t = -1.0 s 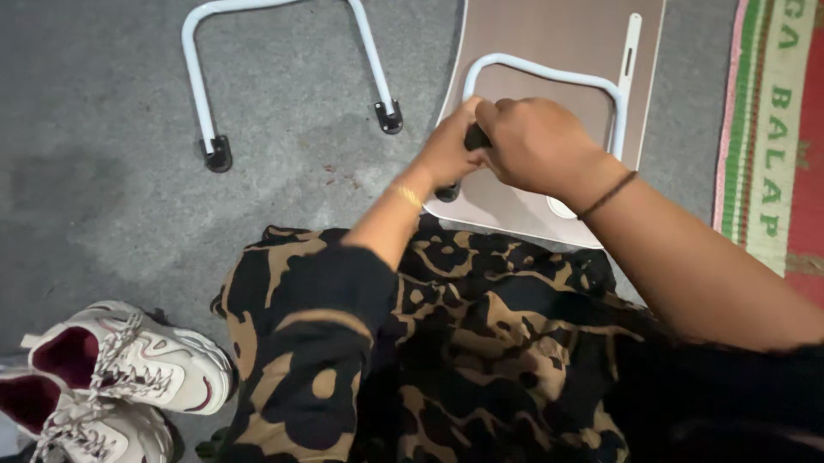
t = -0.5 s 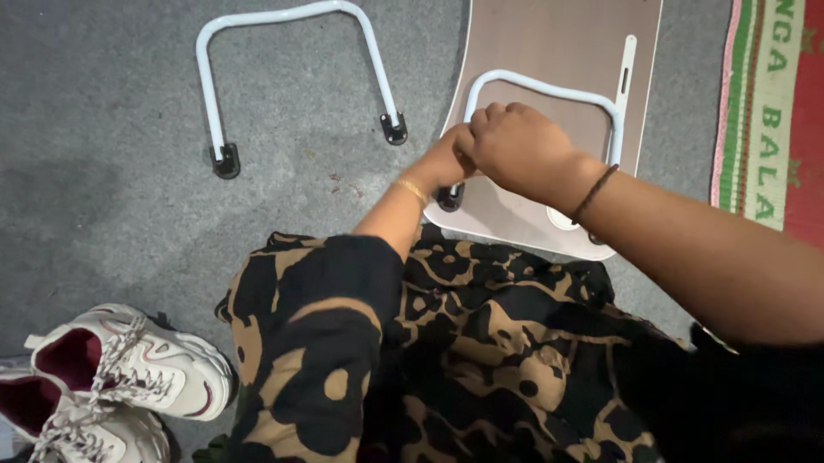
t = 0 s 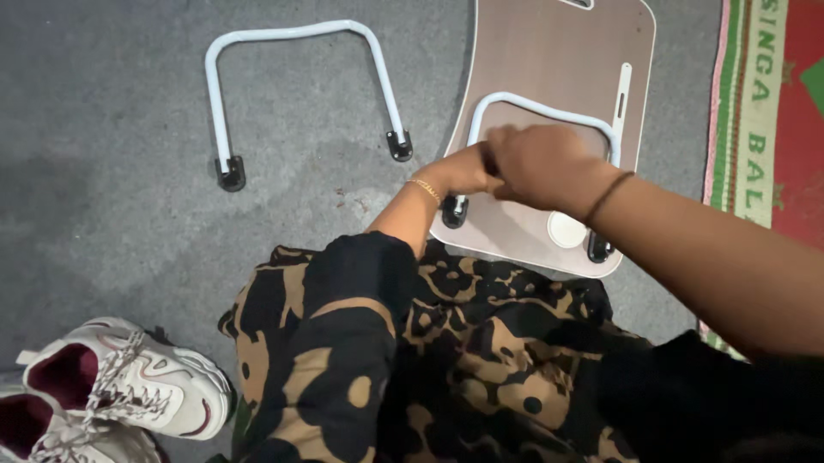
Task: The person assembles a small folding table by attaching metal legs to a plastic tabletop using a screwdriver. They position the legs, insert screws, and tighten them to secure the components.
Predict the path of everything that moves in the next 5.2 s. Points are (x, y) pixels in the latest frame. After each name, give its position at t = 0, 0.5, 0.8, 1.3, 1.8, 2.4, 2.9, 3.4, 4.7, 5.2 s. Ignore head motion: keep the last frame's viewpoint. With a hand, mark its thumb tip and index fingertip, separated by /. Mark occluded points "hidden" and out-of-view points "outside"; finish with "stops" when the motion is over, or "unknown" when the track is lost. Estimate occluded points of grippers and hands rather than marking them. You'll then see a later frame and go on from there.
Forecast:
black-handled screwdriver: (488, 161) (487, 158) (486, 157) hidden hidden hidden (460, 141) (488, 155) (540, 220) (536, 220)
small metal screw: hidden hidden hidden hidden hidden hidden hidden hidden (420, 199) (443, 209)
left hand: (503, 189)/(506, 166) (515, 162)/(505, 150) (504, 172)/(499, 159) (498, 178)/(498, 163) (462, 137)/(470, 147) (490, 162)/(486, 157) (436, 172)/(432, 129) (349, 193)/(350, 193) (422, 201)/(418, 193) (446, 214)/(439, 207)
right hand: (493, 191)/(506, 149) (480, 154)/(504, 137) (486, 185)/(482, 122) (464, 124)/(494, 156) (453, 100)/(446, 141) (473, 80)/(479, 129) (464, 76)/(468, 116) (546, 85)/(531, 136) (588, 181)/(569, 222) (580, 181)/(564, 221)

